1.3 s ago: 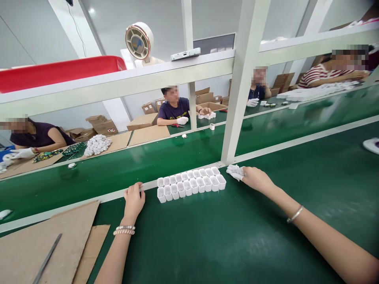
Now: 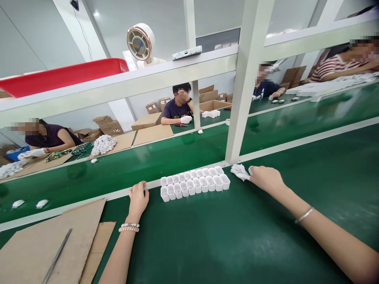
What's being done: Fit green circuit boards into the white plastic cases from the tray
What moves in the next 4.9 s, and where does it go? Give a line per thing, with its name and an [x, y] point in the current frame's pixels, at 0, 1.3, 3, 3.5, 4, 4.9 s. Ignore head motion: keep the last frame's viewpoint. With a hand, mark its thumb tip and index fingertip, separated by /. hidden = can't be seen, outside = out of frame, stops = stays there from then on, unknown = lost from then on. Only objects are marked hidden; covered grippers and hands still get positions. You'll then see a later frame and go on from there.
white plastic case: [165, 194] [163, 195] [153, 188] [153, 189] [153, 190] [130, 194]
green circuit board with white cap: [42, 204] [42, 204] [42, 204] [42, 204] [59, 200] hidden
left hand: [146, 189]/[147, 184] [166, 199]/[160, 197] [151, 194]/[148, 189] [151, 189]/[152, 188] [152, 191]/[150, 189] [131, 194]/[130, 184]
right hand: [251, 175]/[252, 179] [211, 203]/[229, 219] unknown

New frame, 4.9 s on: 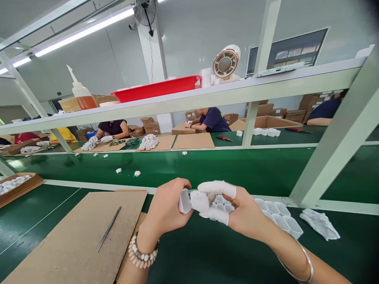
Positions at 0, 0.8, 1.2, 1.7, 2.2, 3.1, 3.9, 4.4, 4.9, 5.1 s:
white plastic case: [185, 201] [189, 205] [189, 205] [193, 206] [198, 189] [267, 179] stops
white plastic case: hidden hidden hidden hidden hidden [199, 203] [193, 185] [210, 188] [211, 190] [213, 191]
green circuit board with white cap: [137, 174] [137, 174] [137, 174] [137, 174] [137, 174] [137, 174] [209, 178] [219, 190] [219, 192] [220, 193]
left hand: [189, 203]/[190, 192] [187, 205]/[192, 194] [188, 205]/[194, 194] [192, 209]/[197, 191] [196, 200]/[186, 164] [208, 211]/[202, 197] [197, 192]/[198, 179] [197, 195]/[207, 180] [199, 198]/[207, 182] [201, 199]/[208, 184]
right hand: [202, 213]/[196, 192] [203, 213]/[194, 198] [205, 214]/[194, 201] [199, 218]/[199, 212] [200, 190]/[193, 175] [176, 176]/[176, 173] [211, 185]/[208, 167] [223, 197]/[212, 178] [226, 200]/[213, 184] [228, 201]/[212, 184]

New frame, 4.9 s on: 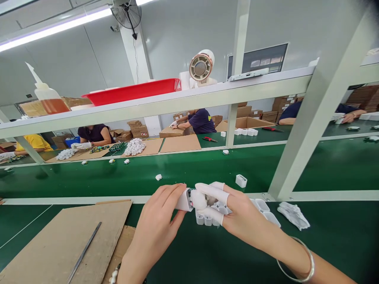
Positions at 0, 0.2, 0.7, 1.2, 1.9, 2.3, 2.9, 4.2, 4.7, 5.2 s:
white plastic case: [184, 200] [186, 201] [189, 203] [194, 200] [216, 176] [352, 188] stops
white plastic case: [200, 219] [200, 219] [200, 219] [200, 219] [199, 217] [186, 205] [173, 207] [177, 216] [178, 213] [178, 210]
green circuit board with white cap: [159, 177] [159, 177] [159, 177] [159, 177] [159, 177] [185, 181] hidden [203, 226] [201, 222] [197, 216]
left hand: [181, 205]/[188, 187] [183, 206]/[189, 189] [188, 209]/[189, 189] [196, 206]/[195, 187] [196, 224]/[199, 220] [186, 212]/[186, 209] [172, 216]/[177, 194] [172, 197]/[181, 206] [174, 194]/[182, 205] [172, 190]/[181, 202]
right hand: [207, 205]/[194, 189] [209, 206]/[193, 189] [201, 219]/[191, 194] [196, 210]/[192, 198] [202, 179]/[204, 174] [188, 175]/[191, 171] [202, 207]/[195, 179] [208, 227]/[196, 209] [205, 223]/[194, 201] [194, 236]/[188, 200]

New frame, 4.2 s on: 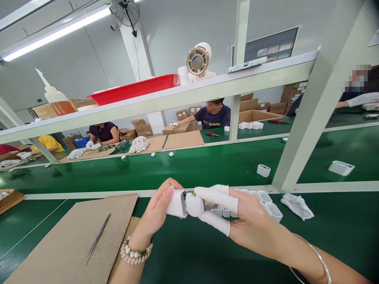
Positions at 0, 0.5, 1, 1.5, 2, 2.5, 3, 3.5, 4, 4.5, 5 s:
white plastic case: [176, 203] [177, 201] [177, 198] [179, 198] [180, 199] [177, 195] [178, 196] [179, 195] [187, 192] [222, 172] [232, 178]
green circuit board with white cap: [194, 204] [191, 200] [191, 197] [191, 200] [194, 203] [183, 193] [180, 199] [185, 197] [194, 195] hidden hidden
left hand: [172, 186]/[181, 196] [174, 184]/[182, 195] [172, 181]/[181, 192] [174, 181]/[181, 192] [178, 180]/[184, 194] [172, 178]/[179, 193] [174, 178]/[180, 193] [176, 179]/[182, 195] [179, 177]/[189, 190] [182, 189]/[185, 194] [183, 191]/[186, 197]
right hand: [206, 213]/[193, 195] [203, 209]/[192, 189] [193, 221]/[187, 189] [187, 224]/[191, 210] [189, 232]/[178, 196] [191, 239]/[174, 199] [188, 224]/[186, 214] [192, 210]/[197, 208] [192, 197]/[186, 179] [219, 178]/[219, 175] [226, 172]/[224, 167]

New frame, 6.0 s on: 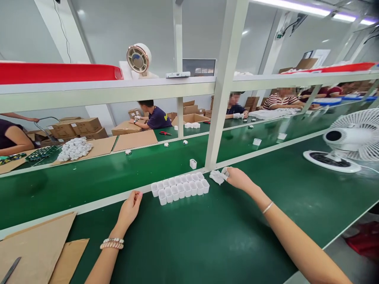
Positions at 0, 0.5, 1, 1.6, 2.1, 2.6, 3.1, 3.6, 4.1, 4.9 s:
right hand: [222, 176]/[226, 176] [231, 180]/[225, 180] [228, 178]/[224, 177] [226, 179]/[224, 177] [228, 177]/[226, 178] [231, 175]/[227, 173] [230, 176]/[226, 176] [228, 177]/[226, 178] [227, 176]/[226, 178] [225, 179]/[224, 181]

